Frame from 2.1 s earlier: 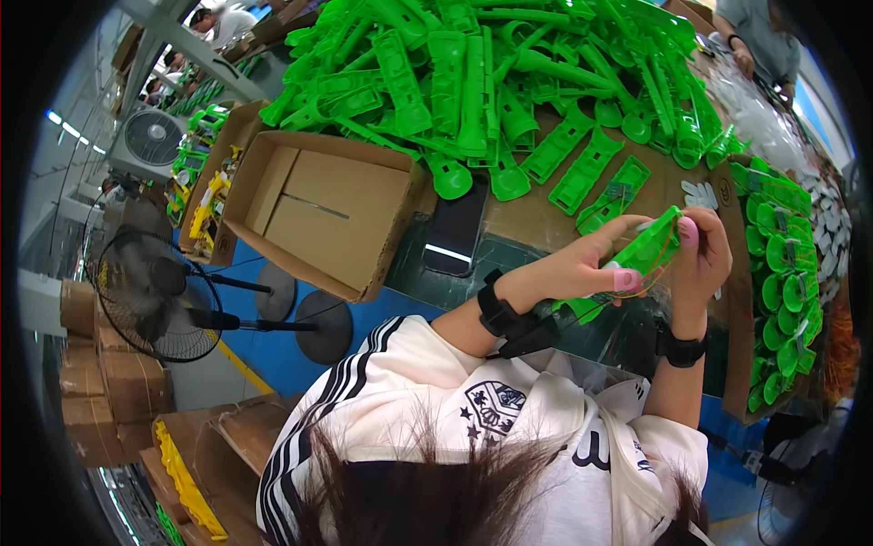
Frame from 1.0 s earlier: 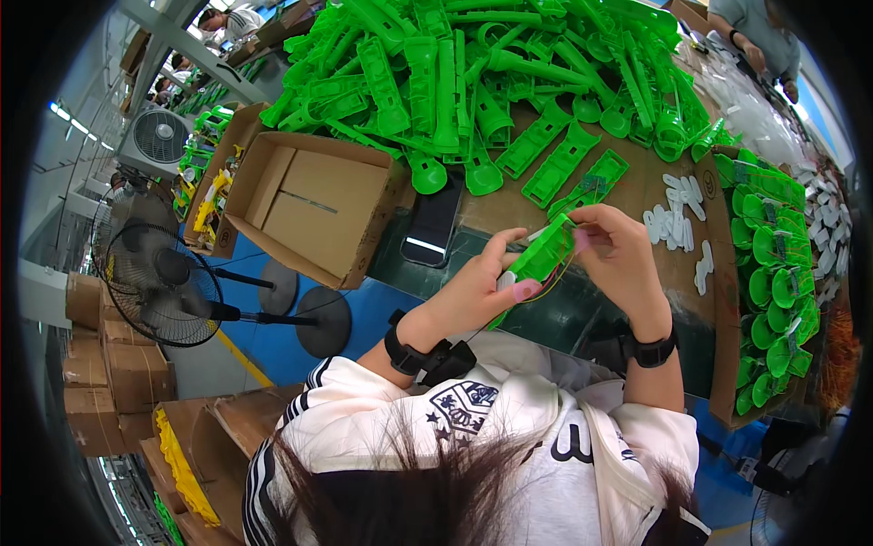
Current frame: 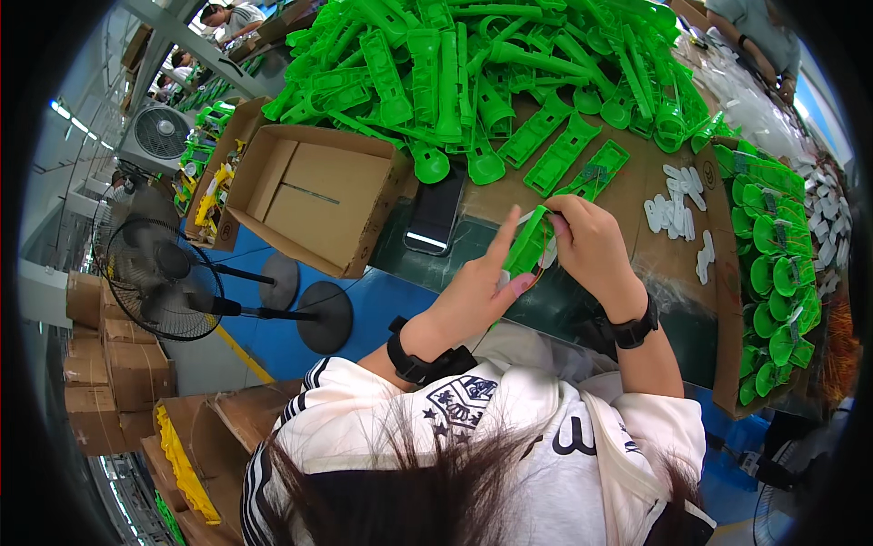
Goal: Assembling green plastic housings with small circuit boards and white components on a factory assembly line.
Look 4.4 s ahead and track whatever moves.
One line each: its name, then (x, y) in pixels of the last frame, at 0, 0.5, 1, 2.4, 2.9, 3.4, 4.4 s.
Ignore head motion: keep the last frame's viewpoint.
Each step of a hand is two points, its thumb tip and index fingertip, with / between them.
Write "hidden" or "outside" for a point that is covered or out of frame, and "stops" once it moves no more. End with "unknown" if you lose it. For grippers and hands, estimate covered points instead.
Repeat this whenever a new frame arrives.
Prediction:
green plastic housing with wires: (527, 250) (525, 256) (519, 252) (310, 202) (344, 201) stops
left hand: (532, 286)/(516, 224) (527, 274)/(521, 257) (516, 271)/(520, 246) (307, 178)/(314, 174) (324, 143)/(327, 163) (538, 141)/(543, 156) (598, 206)/(601, 193)
right hand: (555, 220)/(552, 207) (560, 216)/(552, 206) (557, 216)/(549, 197) (615, 200)/(616, 192) (658, 216)/(646, 218) (636, 164)/(649, 146) (660, 181)/(671, 172)

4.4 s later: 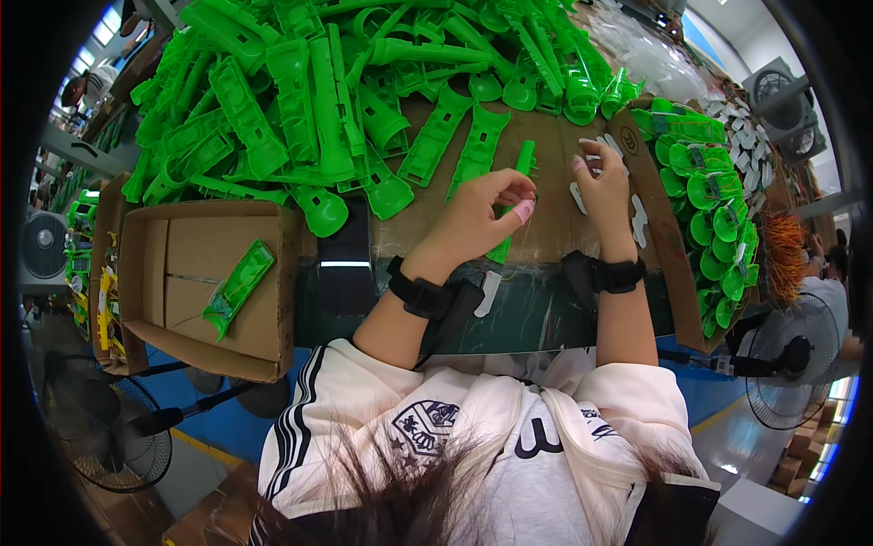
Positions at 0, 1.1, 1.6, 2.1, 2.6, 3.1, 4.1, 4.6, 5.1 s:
green plastic housing: (514, 198) (525, 199) (490, 158) (490, 169) (510, 176) (518, 179) (490, 167) (482, 162) (491, 157)
white oval switch piece: hidden (560, 221) (560, 221) (588, 194) (532, 198) (523, 203) (471, 189) (461, 174) (484, 198)
left hand: (527, 208)/(526, 191) (519, 205)/(518, 164) (502, 168)/(478, 125) (449, 174)/(471, 119) (493, 194)/(488, 130) (498, 195)/(493, 135) (460, 158)/(475, 127) (485, 166)/(485, 154) (521, 198)/(496, 152)
right hand: (579, 157)/(588, 145) (524, 180)/(524, 160) (581, 167)/(577, 155) (582, 198)/(584, 191) (535, 196)/(530, 167) (520, 202)/(522, 179) (536, 225)/(541, 216) (538, 197)/(544, 179) (545, 197)/(549, 172)

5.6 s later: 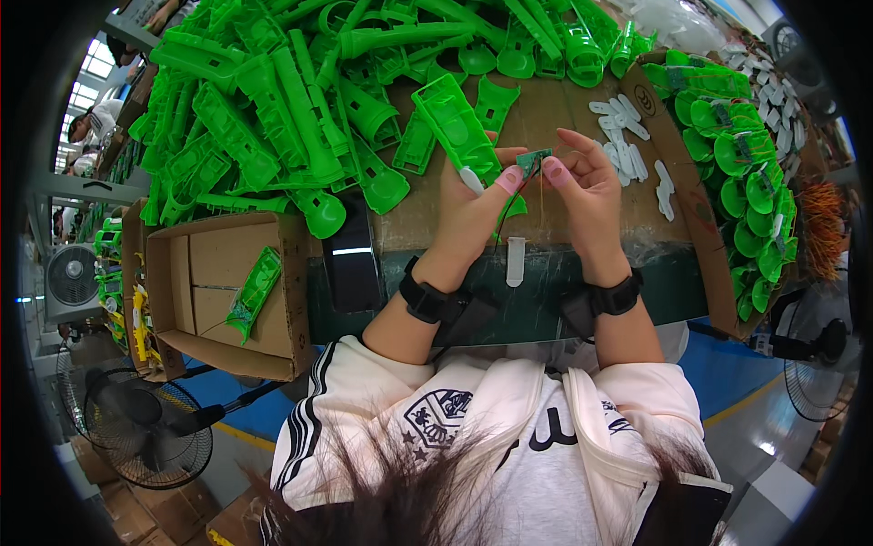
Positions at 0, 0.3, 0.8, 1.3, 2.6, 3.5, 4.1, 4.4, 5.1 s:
green plastic housing: (465, 141) (461, 144) (449, 148) (488, 158) (510, 134) stops
white oval switch piece: (472, 180) (471, 182) (465, 187) (488, 172) (492, 160) (491, 161) stops
left hand: (516, 170)/(493, 137) (518, 173)/(493, 141) (511, 170)/(480, 144) (458, 147)/(500, 130) (517, 167)/(483, 114) (516, 170)/(480, 112) (518, 171)/(484, 116) (514, 168)/(484, 114) (518, 167)/(520, 138)
right hand: (549, 166)/(554, 134) (550, 165)/(561, 133) (543, 166)/(543, 157) (556, 166)/(545, 163) (533, 179)/(531, 171) (542, 169)/(524, 157) (540, 171)/(523, 160) (538, 173)/(522, 160) (530, 179)/(521, 165)

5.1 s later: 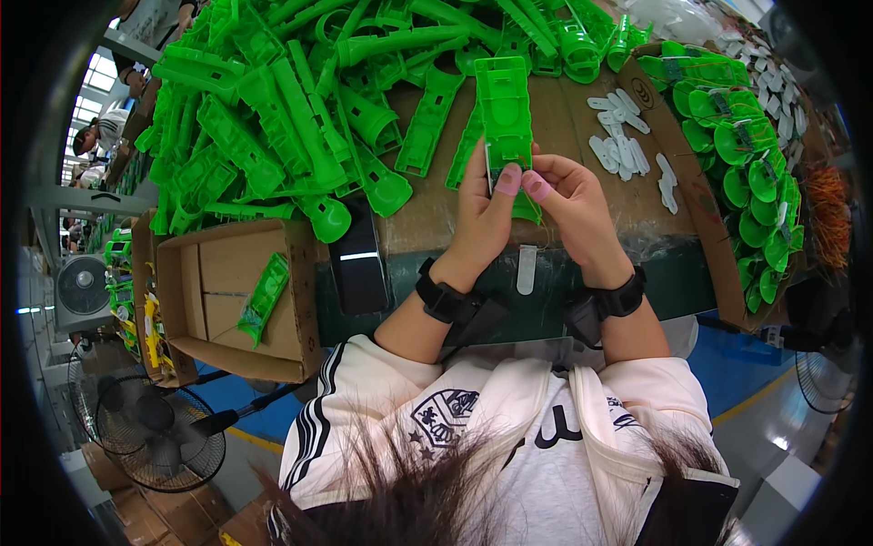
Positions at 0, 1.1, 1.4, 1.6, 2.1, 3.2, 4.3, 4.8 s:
green plastic housing: (507, 136) (507, 139) (501, 137) (504, 137) (507, 133) (553, 133) (439, 153) (490, 164)
small circuit board with wires: (513, 169) (512, 174) (508, 168) (509, 169) (512, 167) (536, 168) (464, 172) (511, 196)
white oval switch piece: (488, 167) (487, 169) (482, 165) (485, 166) (489, 163) (519, 159) (448, 179) (494, 191)
white flat battery cover: (527, 269) (527, 269) (527, 269) (527, 269) (527, 269) (527, 269) (536, 258) (644, 162)
left hand: (515, 166)/(517, 137) (515, 168)/(518, 139) (509, 161)/(514, 138) (514, 165)/(512, 136) (519, 166)/(513, 132) (528, 177)/(527, 145) (405, 137)/(438, 112) (477, 170)/(504, 132)
right hand: (528, 177)/(520, 163) (536, 173)/(518, 167) (531, 173)/(519, 163) (524, 182)/(518, 166) (530, 175)/(520, 162) (537, 169)/(541, 148) (528, 254)/(512, 208) (640, 188)/(623, 144)

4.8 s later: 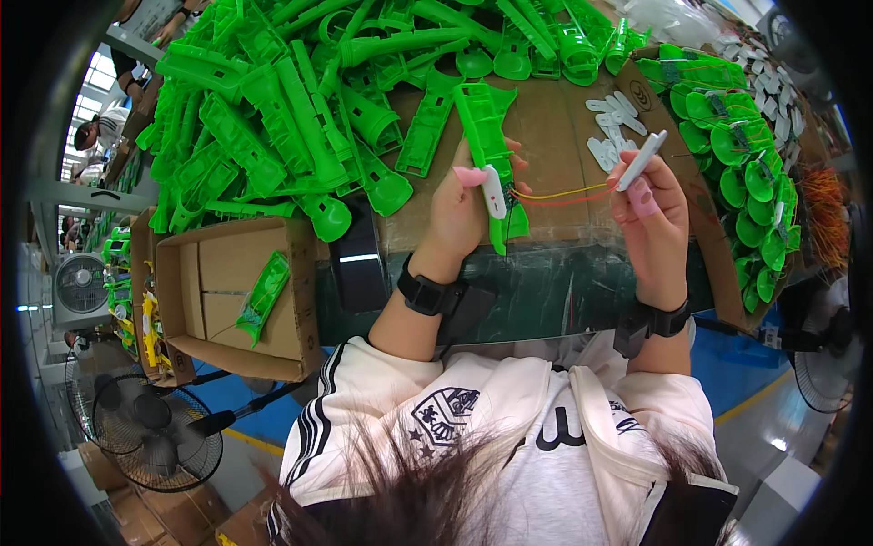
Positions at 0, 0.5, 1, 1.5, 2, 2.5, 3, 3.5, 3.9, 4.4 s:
green plastic housing: (490, 164) (522, 190) (533, 202) (537, 207) (542, 214) (536, 212) (545, 206) (550, 209) (545, 207) (536, 205)
small circuit board with wires: (510, 195) hidden hidden hidden hidden hidden (532, 240) (532, 243) (532, 244) (522, 235)
white oval switch piece: (494, 191) (509, 222) (519, 236) (521, 242) (523, 249) (509, 248) (525, 239) (530, 242) hidden hidden
white flat battery cover: (641, 161) (567, 149) (563, 143) (568, 140) (555, 144) (553, 151) (552, 165) hidden hidden hidden
left hand: (477, 170)/(504, 133) (522, 178)/(547, 165) (541, 198)/(550, 157) (546, 211)/(513, 124) (548, 223)/(520, 129) (552, 215)/(534, 141) (552, 196)/(558, 177) (567, 220)/(572, 187) (562, 215)/(568, 196) (544, 194)/(543, 186)
right hand: (637, 187)/(620, 144) (599, 152)/(570, 146) (600, 144)/(576, 140) (586, 152)/(573, 141) (583, 166)/(584, 154) (575, 163)/(579, 158) (587, 160)/(580, 146) (588, 161)/(586, 149) (586, 158)/(587, 150) (586, 151)/(587, 148)

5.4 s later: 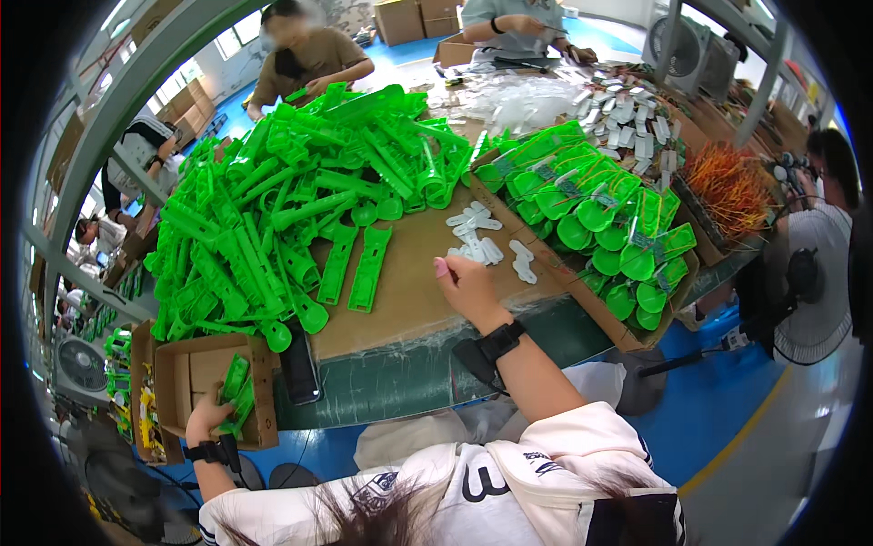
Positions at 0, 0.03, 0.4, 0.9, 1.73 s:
left hand: (229, 408)/(217, 381) (228, 407)/(218, 383) (230, 362)/(237, 377) (437, 272)/(436, 291) (452, 270)/(451, 284)
right hand: (439, 261)/(451, 275) (439, 261)/(452, 276) (447, 258)/(447, 277) (521, 273)/(510, 295) outside

